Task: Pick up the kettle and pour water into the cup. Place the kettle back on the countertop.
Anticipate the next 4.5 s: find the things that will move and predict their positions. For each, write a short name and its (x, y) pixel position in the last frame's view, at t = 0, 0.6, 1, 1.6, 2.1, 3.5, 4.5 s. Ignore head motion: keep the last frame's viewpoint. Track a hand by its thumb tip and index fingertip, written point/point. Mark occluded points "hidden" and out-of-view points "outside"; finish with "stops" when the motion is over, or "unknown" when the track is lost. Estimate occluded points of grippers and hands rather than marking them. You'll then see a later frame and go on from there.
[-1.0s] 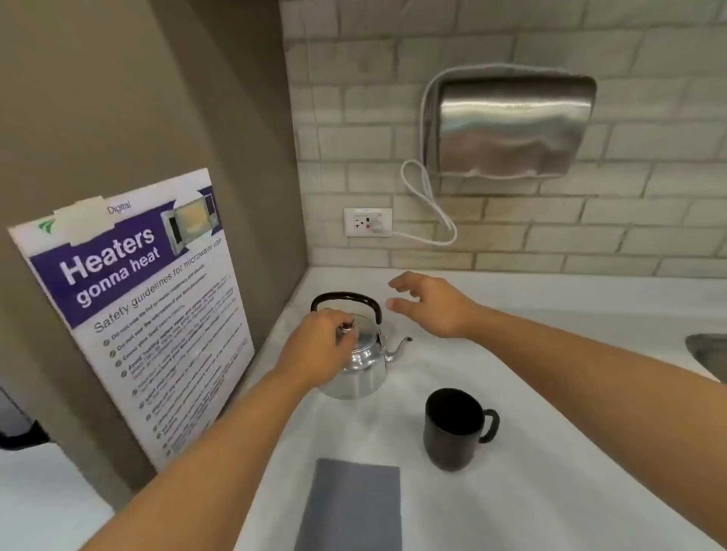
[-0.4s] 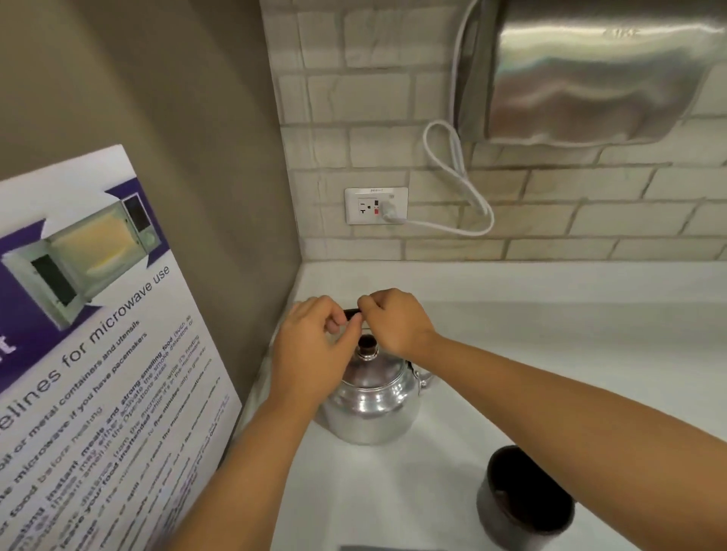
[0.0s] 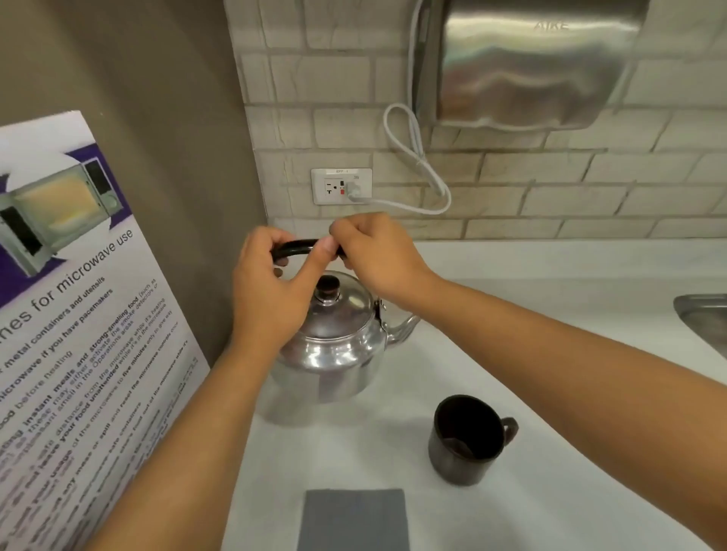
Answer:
silver kettle with black handle: (329, 339) (340, 448) (360, 452) (371, 420) (366, 416) (378, 428) (344, 343)
left hand: (333, 240)/(302, 247) (341, 320)/(302, 361) (374, 316)/(328, 357) (420, 288)/(375, 317) (425, 281)/(374, 305) (383, 294)/(344, 333) (322, 265)/(311, 298)
right hand: (337, 226)/(343, 258) (505, 369)/(492, 386) (505, 403)/(509, 440) (506, 401)/(514, 440) (509, 404)/(519, 442) (508, 404)/(517, 441) (352, 285)/(359, 284)

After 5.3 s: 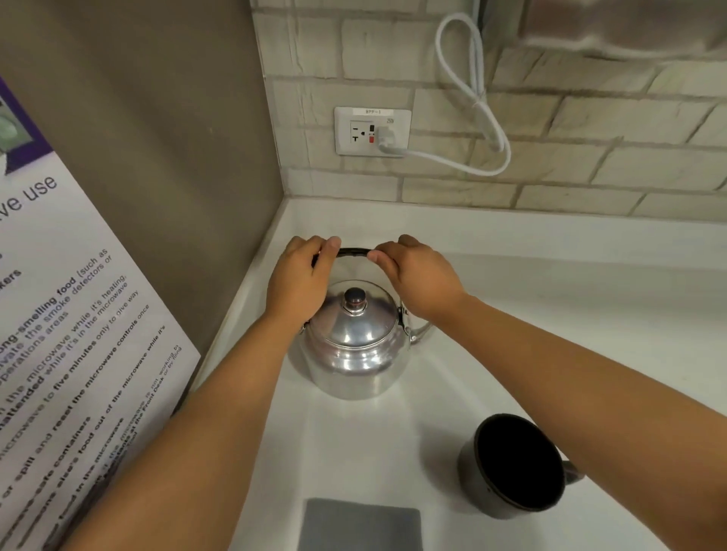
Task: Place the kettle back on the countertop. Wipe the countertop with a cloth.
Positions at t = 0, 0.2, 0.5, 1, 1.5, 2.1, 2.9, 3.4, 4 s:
folded gray cloth: (361, 529) (361, 529) (361, 529) (361, 529) (364, 436) outside (599, 461) (607, 517) outside
left hand: (330, 237)/(332, 258) (338, 246)/(319, 280) (344, 254)/(318, 282) (371, 439)/(368, 453) (411, 464)/(391, 410) outside outside/(460, 520) outside/(461, 520) outside/(461, 524)
right hand: (374, 248)/(375, 252) (374, 257)/(380, 262) (374, 263)/(376, 274) (523, 369)/(506, 343) outside/(622, 541) outside (597, 489)/(591, 435) outside/(589, 491) outside

